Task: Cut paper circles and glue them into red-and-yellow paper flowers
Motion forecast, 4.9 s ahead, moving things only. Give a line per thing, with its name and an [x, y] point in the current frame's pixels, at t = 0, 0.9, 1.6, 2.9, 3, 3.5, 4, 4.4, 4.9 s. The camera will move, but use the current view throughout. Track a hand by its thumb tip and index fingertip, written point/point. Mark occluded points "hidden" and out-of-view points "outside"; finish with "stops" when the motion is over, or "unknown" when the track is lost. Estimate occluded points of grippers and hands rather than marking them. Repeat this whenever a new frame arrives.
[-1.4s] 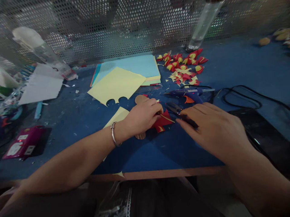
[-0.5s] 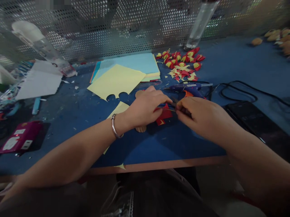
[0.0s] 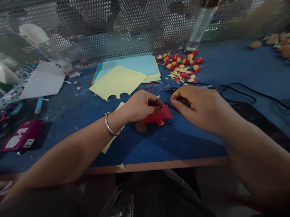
thin yellow paper strip: [159, 98] [159, 98] [146, 86] [152, 96] [153, 96] [162, 113] [161, 108] [159, 105] [157, 102]
black smartphone: [258, 125] [258, 125] [258, 125] hidden hidden hidden [219, 40] [211, 37] [206, 40]
left hand: [160, 110]/[164, 110] [164, 101]/[167, 101] [153, 88]/[153, 91] [156, 94]/[154, 103] [156, 95]/[154, 103] [170, 107]/[162, 119] [169, 98]/[161, 117] [167, 99]/[162, 118] [164, 92]/[160, 110]
right hand: [176, 101]/[175, 105] [165, 117]/[157, 118] [153, 90]/[152, 94] unknown

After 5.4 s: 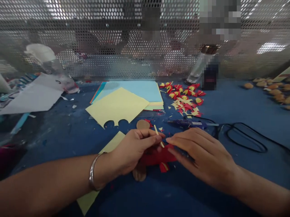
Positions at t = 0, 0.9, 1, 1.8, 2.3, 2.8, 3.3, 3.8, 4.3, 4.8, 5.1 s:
thin yellow paper strip: [159, 136] [169, 142] [167, 142] [166, 146] [165, 145] [166, 146] [166, 148] [166, 148] [166, 149] [167, 144] [167, 143]
left hand: [168, 135]/[161, 144] [172, 156]/[172, 159] [174, 155]/[170, 157] [167, 155]/[165, 159] [165, 150]/[160, 160] [171, 158]/[161, 162] [167, 158]/[161, 163] [164, 157]/[158, 162] [160, 157]/[157, 161] [164, 153]/[162, 158] [164, 152]/[160, 158]
right hand: [173, 146]/[168, 141] [172, 148]/[171, 152] [172, 147]/[171, 151] [168, 147]/[170, 150] [168, 146]/[169, 149] [166, 148]/[169, 150] [166, 148]/[168, 147] [167, 149]/[169, 148] [168, 147]/[171, 150] [173, 137]/[171, 138] [170, 141]/[167, 138]

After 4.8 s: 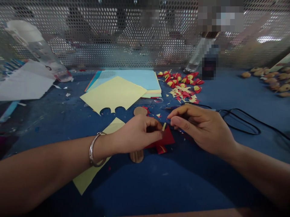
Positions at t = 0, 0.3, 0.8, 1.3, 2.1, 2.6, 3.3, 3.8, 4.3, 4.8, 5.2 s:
thin yellow paper strip: [164, 127] [164, 126] [164, 127] [164, 129] [164, 131] [165, 126] [151, 103] [154, 106] stops
dark thread snips: hidden hidden hidden hidden hidden hidden [188, 134] [188, 138] [188, 142] stops
blue hot glue gun: [190, 107] [190, 107] [190, 107] [190, 107] [190, 107] [190, 107] [190, 107] [190, 107] [192, 113] [202, 106] [199, 105]
left hand: [161, 136]/[159, 141] [161, 135]/[157, 141] [157, 135]/[159, 140] [158, 136]/[159, 142] [157, 136]/[159, 143] [161, 132]/[163, 121] [154, 109]/[150, 103] [156, 112]/[153, 107] stops
right hand: [170, 118]/[169, 120] [167, 122]/[165, 121] [165, 126]/[163, 126] [164, 128]/[163, 130] [164, 129]/[167, 133] [167, 123]/[169, 127] [192, 122]/[192, 126] [183, 133]/[188, 136] [194, 122]/[209, 123] [205, 113]/[218, 113] [179, 122]/[178, 121]

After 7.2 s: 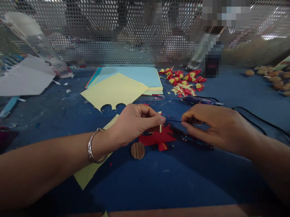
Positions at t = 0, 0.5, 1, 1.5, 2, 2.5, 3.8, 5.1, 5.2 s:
thin yellow paper strip: [160, 123] [160, 124] [160, 127] [160, 127] [160, 126] [160, 129] [159, 133] [162, 131] [163, 131]
thin blue stick: [174, 121] [173, 122] [173, 123] [172, 123] [172, 123] [171, 125] [170, 130] [174, 129] [174, 129]
left hand: [171, 122]/[159, 126] [169, 122]/[162, 125] [167, 122]/[164, 122] [166, 122]/[167, 119] [165, 124]/[167, 108] [165, 125]/[164, 124] [166, 129]/[161, 126] [166, 126]/[166, 126] [165, 126]/[167, 127]
right hand: [186, 123]/[185, 127] [184, 125]/[182, 127] [183, 126]/[181, 129] [180, 127]/[181, 130] [180, 127]/[179, 131] [180, 129]/[179, 132] [179, 132]/[180, 133] [181, 132]/[182, 135] [182, 132]/[182, 136]

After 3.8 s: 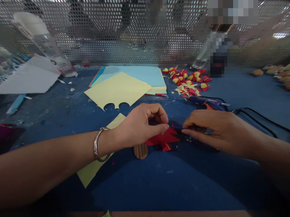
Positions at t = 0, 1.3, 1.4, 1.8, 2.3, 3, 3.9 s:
thin yellow paper strip: [163, 133] [166, 131] [167, 131] [169, 132] [167, 133] [168, 132] hidden
left hand: [170, 129]/[165, 126] [170, 126]/[170, 126] [169, 126]/[171, 127] [169, 127]/[172, 126] [168, 131]/[170, 130] [172, 126]/[172, 127] [167, 131]/[166, 125]
right hand: [184, 132]/[185, 134] [186, 132]/[187, 136] [187, 133]/[187, 137] [187, 133]/[187, 136] [184, 135]/[187, 137] [187, 135]/[188, 139] [184, 135]/[185, 137]

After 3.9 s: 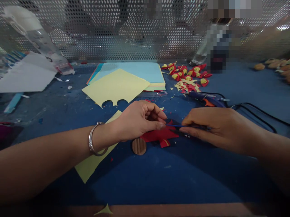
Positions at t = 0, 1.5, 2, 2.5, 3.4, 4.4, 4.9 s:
thin yellow paper strip: hidden [158, 107] [163, 115] [168, 120] [169, 120] hidden hidden
thin blue stick: [174, 126] [175, 114] [169, 113] [163, 113] hidden hidden hidden
red-and-yellow paper petal: [165, 142] [165, 142] [165, 142] [165, 142] [165, 142] [163, 141] [170, 122]
left hand: [165, 128]/[164, 121] [160, 110]/[153, 96] [167, 119]/[162, 108] [170, 127]/[165, 112] [170, 125]/[168, 115] [156, 148]/[170, 146] [162, 119]/[168, 121]
right hand: [182, 131]/[184, 133] [184, 118]/[186, 120] [179, 119]/[176, 121] [174, 121]/[170, 122] [175, 120]/[171, 125] [173, 116]/[172, 118] [177, 116]/[174, 121]

